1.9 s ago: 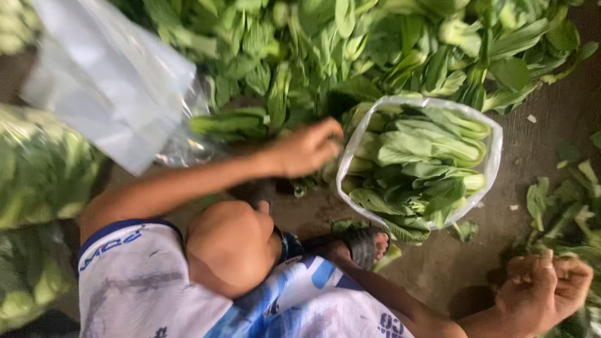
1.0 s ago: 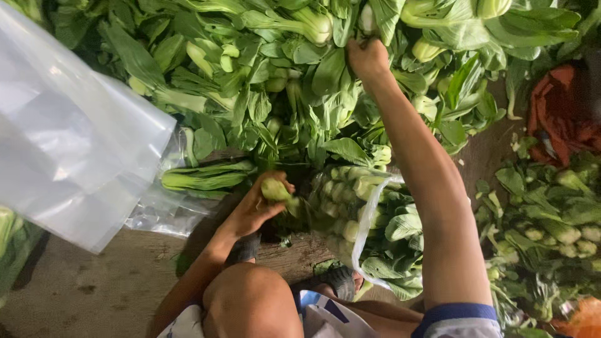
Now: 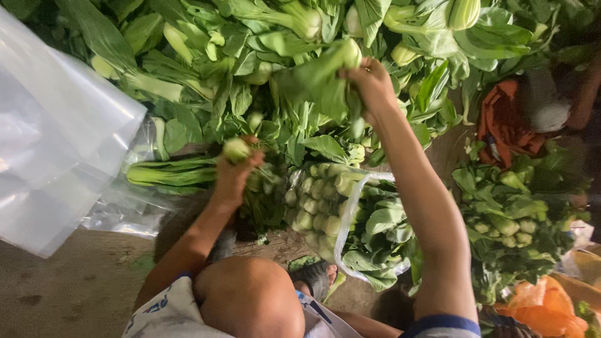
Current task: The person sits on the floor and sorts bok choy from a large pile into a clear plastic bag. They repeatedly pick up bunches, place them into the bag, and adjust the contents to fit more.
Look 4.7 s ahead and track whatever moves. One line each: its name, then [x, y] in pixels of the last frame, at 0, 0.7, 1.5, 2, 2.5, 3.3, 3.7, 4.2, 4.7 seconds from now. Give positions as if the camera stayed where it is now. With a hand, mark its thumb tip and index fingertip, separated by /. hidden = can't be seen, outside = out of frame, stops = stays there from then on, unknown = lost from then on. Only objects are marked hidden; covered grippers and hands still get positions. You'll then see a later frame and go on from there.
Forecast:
clear plastic bag of bok choy: [352, 221] [352, 221] [352, 221] [352, 221] [352, 221] [366, 213] [367, 218] [375, 224] [375, 224]
bunch of four bok choy: [239, 153] [267, 183] [252, 187] [238, 169] [300, 196] [418, 284] [363, 264] [369, 267] [369, 267]
bunch of three bok choy: [171, 174] [171, 174] [171, 174] [171, 174] [171, 174] [171, 174] [171, 174] [171, 174] [180, 196]
left hand: [260, 154]/[256, 141] [270, 187]/[274, 162] [241, 190]/[251, 168] [246, 185]/[239, 139] [291, 209]/[279, 153] [336, 270]/[337, 263] [344, 285]/[344, 283] [300, 235]/[307, 231] [163, 178]/[130, 172]
right hand: [341, 66]/[352, 58] [284, 59]/[309, 42] [296, 114]/[302, 86] [283, 132]/[291, 107] [304, 248]/[318, 163] [419, 305]/[433, 257] [349, 275]/[359, 238] [360, 278]/[366, 234] [259, 186]/[265, 175]

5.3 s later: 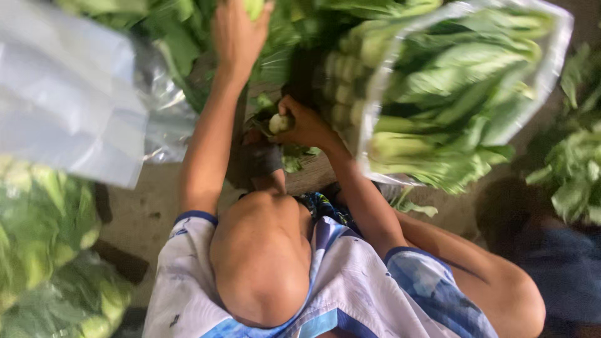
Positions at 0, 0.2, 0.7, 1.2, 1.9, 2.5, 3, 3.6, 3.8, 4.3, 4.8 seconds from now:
clear plastic bag of bok choy: [441, 92] [441, 92] [441, 92] [441, 92] [441, 92] [424, 96] [436, 93] [455, 114] [453, 112] [418, 102] [428, 112]
bunch of three bok choy: [252, 11] [249, 4] [246, 90] [251, 103] [354, 226] [444, 49] [424, 74] [396, 96] [394, 96] [425, 68] [425, 68]
left hand: outside [268, 4]/outside [241, 104]/[225, 68] [256, 123]/[243, 97] [280, 72]/[288, 36] outside/[425, 21] outside [434, 5]/[414, 12] [428, 3]/[410, 7] [395, 18]/[381, 14] [440, 122]/[474, 101]
right hand: [273, 139]/[283, 112] [277, 124]/[293, 99] [282, 103]/[300, 63] [269, 126]/[286, 63] [334, 255]/[364, 113] [442, 105]/outside [434, 119]/outside [391, 100]/[409, 33] [390, 92]/[396, 30] [493, 34]/[497, 5] [495, 35]/[497, 23]

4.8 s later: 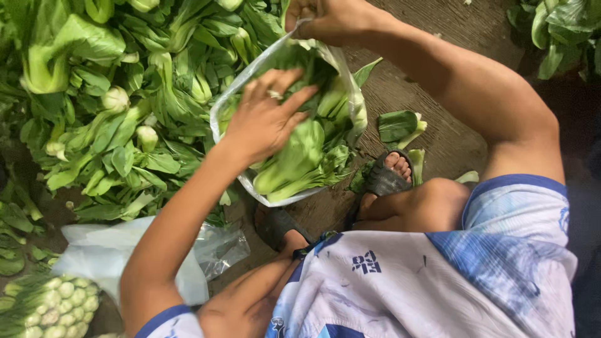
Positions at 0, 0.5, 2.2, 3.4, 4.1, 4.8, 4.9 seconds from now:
clear plastic bag of bok choy: [289, 120] [280, 94] stops
bunch of five bok choy: hidden hidden hidden [230, 163] [264, 134] [214, 170] [210, 174]
left hand: [305, 118]/[311, 87] [321, 143]/[324, 86] unknown
right hand: [293, 39]/[291, 32] [352, 67]/[359, 68] [286, 223]/[282, 222] [227, 158]/[223, 138] [238, 146]/[242, 121] [216, 181]/[210, 143] [219, 190]/[206, 147]

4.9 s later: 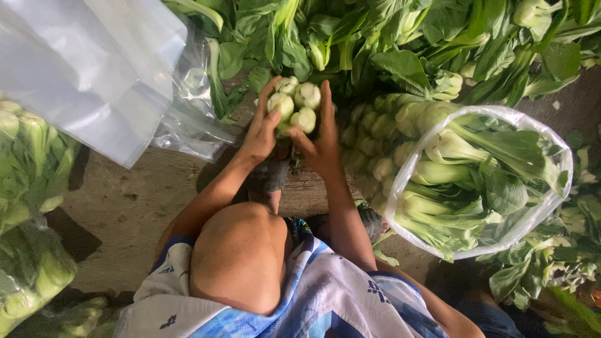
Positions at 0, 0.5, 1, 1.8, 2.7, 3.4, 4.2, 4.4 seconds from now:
clear plastic bag of bok choy: [460, 175] [460, 175] [460, 175] [460, 175] [460, 175] [419, 193] [428, 192] [425, 191]
bunch of five bok choy: [294, 103] [315, 113] [335, 125] [338, 162] [471, 226] [469, 226] [483, 247] [481, 249]
left hand: [282, 112]/[279, 77] [299, 127]/[299, 81] outside [313, 168]/[310, 107] [439, 276]/[474, 192] [442, 248]/[499, 191] [433, 260]/[514, 236] [440, 258]/[513, 219]
right hand: [287, 129]/[325, 84] [293, 130]/[325, 95] [327, 144]/[323, 121] [310, 183]/[364, 145] [493, 325]/[499, 243] [496, 244]/[489, 236] [499, 249]/[512, 248] [500, 250]/[513, 249]

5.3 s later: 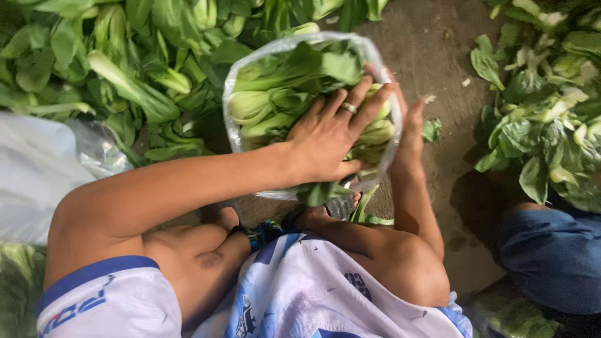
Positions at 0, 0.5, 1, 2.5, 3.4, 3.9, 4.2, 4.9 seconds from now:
clear plastic bag of bok choy: [313, 115] [321, 127] [321, 127] [321, 127] [321, 127] [321, 127] [321, 127] [302, 137]
bunch of five bok choy: [368, 127] [354, 135] stops
bunch of large bok choy: hidden hidden outside [144, 24] outside [266, 12] outside [324, 85]
left hand: [362, 165]/[386, 86] [270, 9]/[270, 14] outside [105, 22]/[102, 1] [87, 81]/outside [245, 109]/outside [337, 69]/outside [348, 116]/[320, 45]
right hand: [431, 102]/[386, 71] [452, 51]/[421, 45] outside outside [68, 46]/outside [377, 98]/[391, 29] [356, 82]/[349, 41] [349, 70]/[343, 56]

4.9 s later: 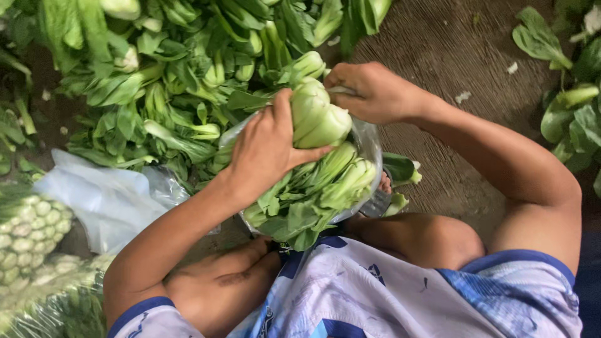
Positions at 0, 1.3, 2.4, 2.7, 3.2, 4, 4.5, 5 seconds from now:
clear plastic bag of bok choy: [302, 169] [303, 136] [306, 116] [295, 121] [298, 128] [296, 106] [286, 120] [286, 120]
bunch of large bok choy: [315, 117] [347, 71] [324, 69] [317, 72] [297, 62] stops
left hand: [330, 151]/[289, 90] [323, 82]/[306, 61] [256, 44]/[255, 36] [243, 54]/[233, 53] [244, 187]/[230, 177] [226, 164]/[220, 149] unknown
right hand: [335, 100]/[329, 85] [343, 42]/[341, 32] [262, 170]/[249, 96] [252, 163]/[242, 102] [373, 171]/[392, 159] [407, 141]/[424, 123] [286, 95]/[277, 68] outside

